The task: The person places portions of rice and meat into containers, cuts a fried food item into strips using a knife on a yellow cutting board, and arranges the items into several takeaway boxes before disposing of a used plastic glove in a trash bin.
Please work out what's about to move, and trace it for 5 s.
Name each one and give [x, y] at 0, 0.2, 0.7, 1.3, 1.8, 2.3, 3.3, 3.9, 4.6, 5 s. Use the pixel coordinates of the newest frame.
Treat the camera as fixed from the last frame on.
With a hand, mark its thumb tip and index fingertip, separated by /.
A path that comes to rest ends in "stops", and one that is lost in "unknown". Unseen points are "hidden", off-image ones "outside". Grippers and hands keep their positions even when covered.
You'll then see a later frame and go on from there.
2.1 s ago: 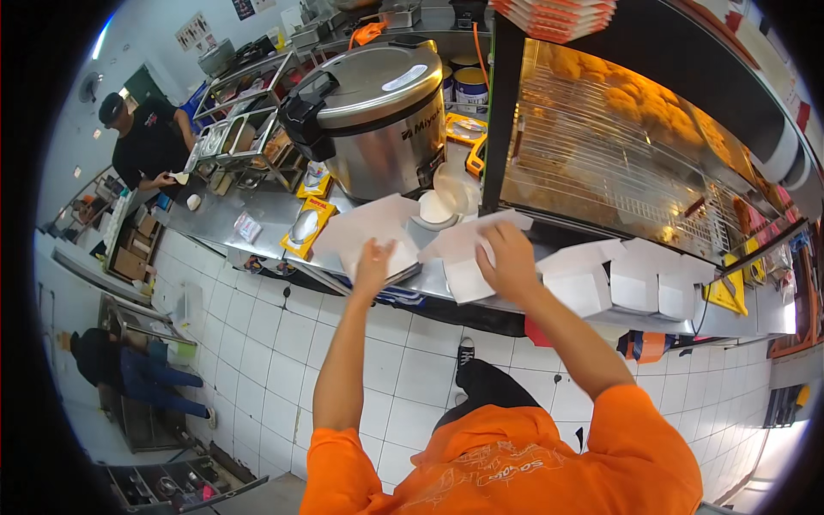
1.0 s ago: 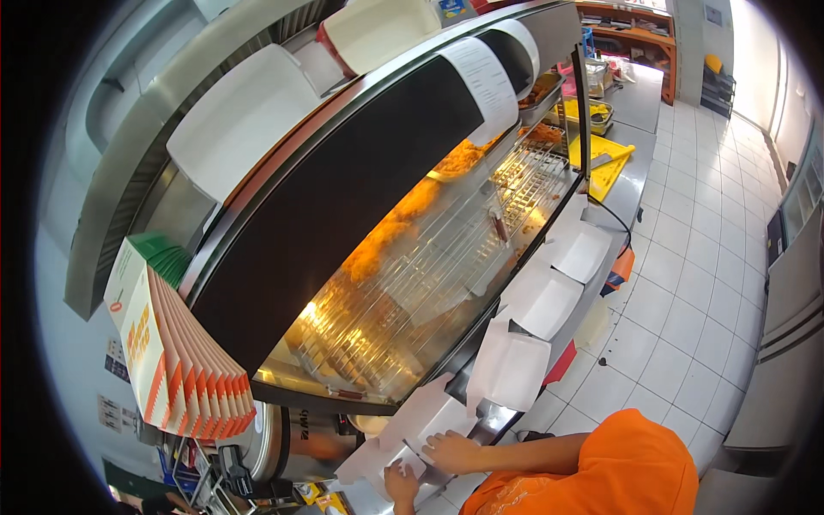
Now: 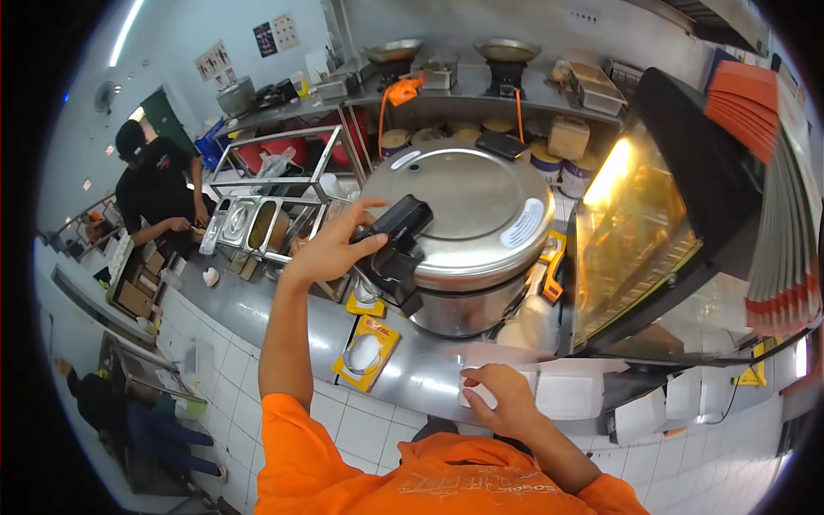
steel rice cooker lid: [457, 206] [450, 202] [463, 122] [461, 125] [467, 120] [502, 120] [489, 120] [499, 113] [497, 117] [491, 113]
rice ball in orange-printed wrapper: hidden hidden [428, 229] [428, 229] [442, 236] [575, 398] hidden hidden hidden hidden
left hand: [389, 243]/[378, 194] [399, 258]/[419, 193] [414, 81]/[455, 39] [414, 50]/[455, 47] [418, 18]/[458, 28] [459, 17]/[483, 27] outside [433, 31]/[469, 32] [435, 35]/[481, 37] [444, 12]/[491, 18]
right hand: [472, 394]/[468, 377] [453, 379]/[454, 363] [427, 313]/[427, 295] [465, 237]/[470, 218] [452, 254]/[447, 228] [575, 428]/[576, 394] [456, 226]/[464, 214] [455, 206]/[480, 181] [432, 215]/[468, 200] [432, 213]/[468, 190]

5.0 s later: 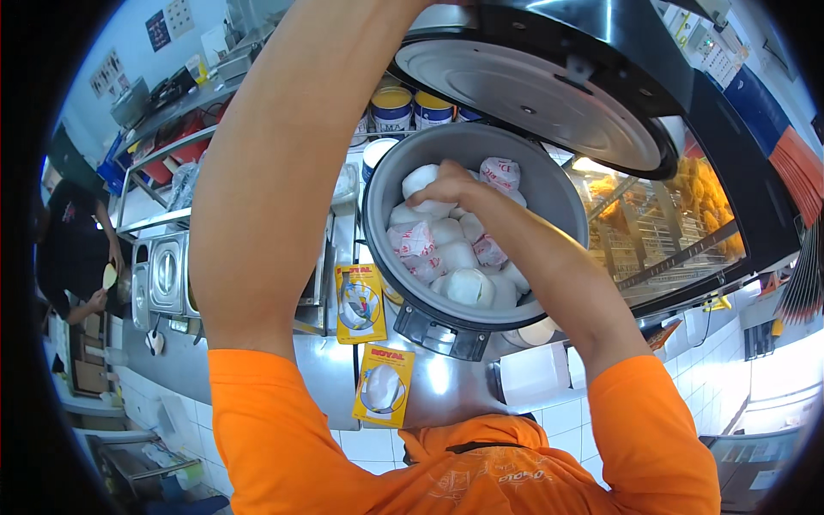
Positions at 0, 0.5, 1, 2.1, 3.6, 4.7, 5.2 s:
white takeaway box: [533, 373] [533, 373] [533, 373] [531, 352] [530, 367] stops
steel rice cooker lid: [541, 93] [520, 208] [525, 245] stops
white wrapped rice ball: [424, 187] [538, 456] [525, 368] hidden hidden hidden hidden
white wrapped rice ball: [449, 180] [570, 454] hidden [588, 361] stops
clear plastic glove: hidden hidden hidden hidden [710, 288] [729, 321] [739, 404]
left hand: outside [507, 326]/[474, 119] [439, 371]/[362, 335] [507, 362]/[504, 341] [713, 318]/[713, 305] [727, 333]/[727, 327] [737, 422]/[738, 413]
right hand: [415, 210]/[444, 171] [577, 481]/[525, 418] [500, 376]/[503, 343] [568, 423]/[570, 408] [710, 275]/[709, 271] [729, 304]/[728, 306] [736, 400]/[735, 399]

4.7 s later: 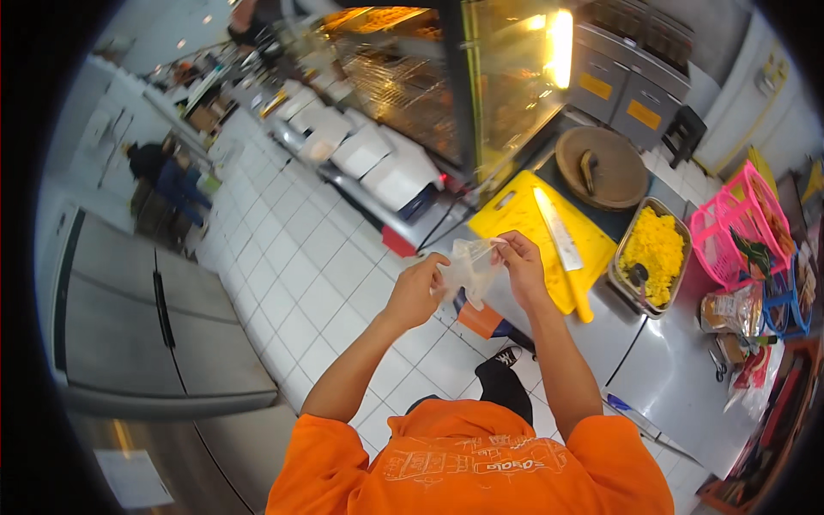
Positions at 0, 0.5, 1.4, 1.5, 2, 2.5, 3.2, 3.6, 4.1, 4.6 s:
clear plastic glove: [471, 269] [327, 411] [259, 369] [253, 362] [196, 322] [175, 281] [187, 240] [205, 234] [234, 207] [239, 198]
left hand: [450, 286]/[449, 262] [277, 385]/[299, 397] [261, 383]/[257, 364] [252, 374]/[257, 350] [185, 345]/[195, 307] [154, 297]/[175, 251] [171, 227]/[200, 197] [187, 214]/[231, 199] [217, 180]/[267, 179] [229, 178]/[280, 179]
right hand: [499, 243]/[495, 244] [320, 374]/[328, 381] [292, 387]/[281, 388] [289, 374]/[276, 372] [229, 357]/[218, 349] [197, 327]/[192, 319] [201, 258]/[194, 247] [244, 220]/[242, 214] [284, 197]/[285, 199] [304, 183]/[306, 184]

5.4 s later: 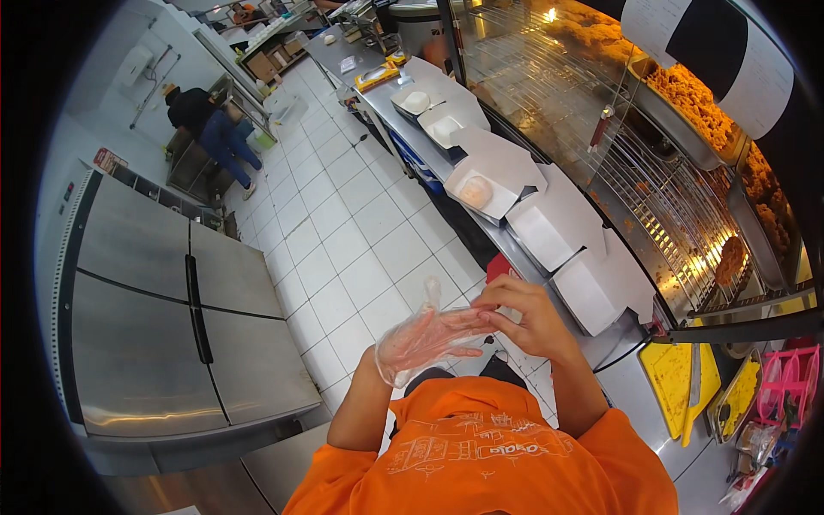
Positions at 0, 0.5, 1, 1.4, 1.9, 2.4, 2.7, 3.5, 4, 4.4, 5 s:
clear plastic glove: [425, 335] [429, 337] [422, 346] [425, 353] [417, 353] [382, 303] [364, 232] [440, 171] hidden hidden hidden
small steel tray: hidden hidden hidden hidden hidden hidden hidden [639, 123] [640, 131] [653, 152] [684, 199]
left hand: [427, 297]/[489, 312] [436, 288]/[493, 312] [402, 300]/[468, 318] [413, 307]/[474, 326] [402, 315]/[447, 324] [376, 266]/[412, 264] [347, 199]/[393, 190] [469, 129]/[502, 143] [666, 190]/[664, 151] [677, 204]/[664, 191] [676, 265]/[682, 254]
right hand: [494, 310]/[493, 299] [502, 314]/[500, 305] [484, 313]/[487, 308] [478, 323]/[484, 324] [469, 315]/[479, 320] [446, 269]/[455, 278] [396, 248]/[403, 238] [403, 245]/[399, 231] [584, 299]/[589, 291] [604, 309]/[609, 303] [681, 240]/[672, 236]

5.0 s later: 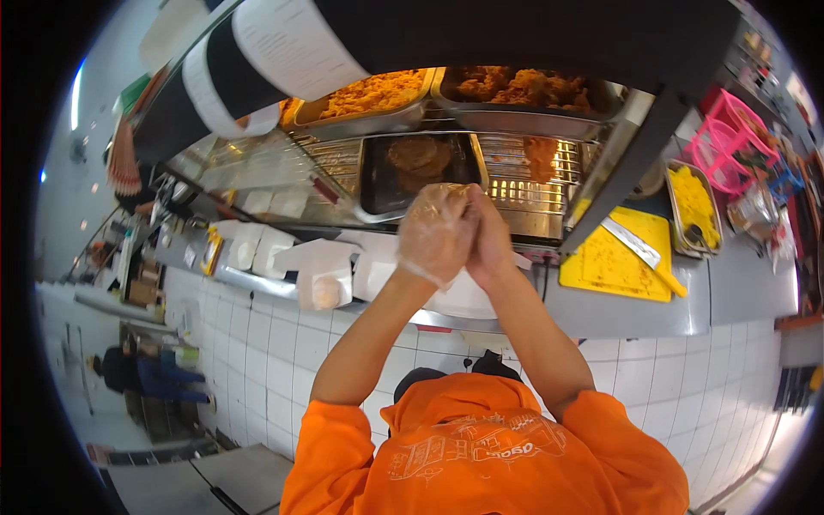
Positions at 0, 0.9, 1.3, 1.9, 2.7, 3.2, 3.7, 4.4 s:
small steel tray: [422, 173] [419, 166] [411, 164] [408, 154] stops
brown meat patty: [418, 154] [431, 146] [421, 144] [431, 210] [606, 254] [611, 251] [623, 251] [629, 243]
left hand: [486, 218]/[484, 202] [453, 160]/[415, 128] [437, 158]/[407, 129] [450, 232]/[425, 173] [610, 275]/[602, 237] [613, 267]/[603, 223] [628, 272]/[624, 227] [628, 230]/[619, 212]
right hand: [477, 189]/[468, 193] [461, 188]/[457, 186] [464, 185]/[456, 192] [490, 298]/[486, 297] [655, 285]/[655, 266] [652, 289]/[651, 280] [654, 283]/[656, 289] [643, 279]/[643, 278]

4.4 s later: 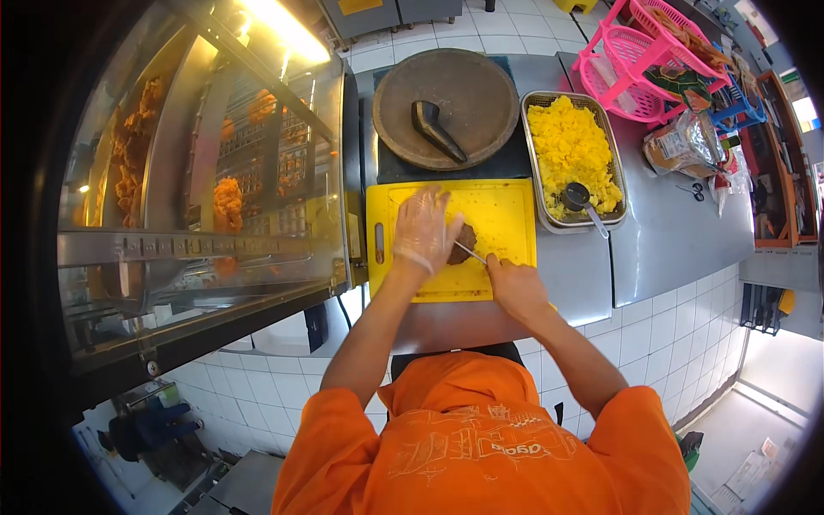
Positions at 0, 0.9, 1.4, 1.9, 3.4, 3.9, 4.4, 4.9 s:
brown meat patty: [458, 243] [458, 243] [458, 243] [456, 240] [327, 332] [319, 306] [298, 333] [298, 333]
yellow-handled knife: [471, 254] [470, 232] [458, 258] [532, 271] [384, 420] [377, 412] [394, 405] [417, 400]
left hand: [461, 216]/[449, 192] [437, 198]/[428, 174] [426, 216]/[411, 191] [442, 288]/[477, 241] [361, 337]/[320, 309] [300, 289]/[291, 286] [220, 302]/[208, 297] [174, 188]/[154, 192]
right hand: [499, 270]/[502, 267] [500, 261]/[500, 254] [490, 278]/[488, 270] [539, 303]/[541, 303] [411, 401]/[422, 408] [422, 405]/[432, 411] [441, 395]/[448, 401] [455, 387]/[464, 392]

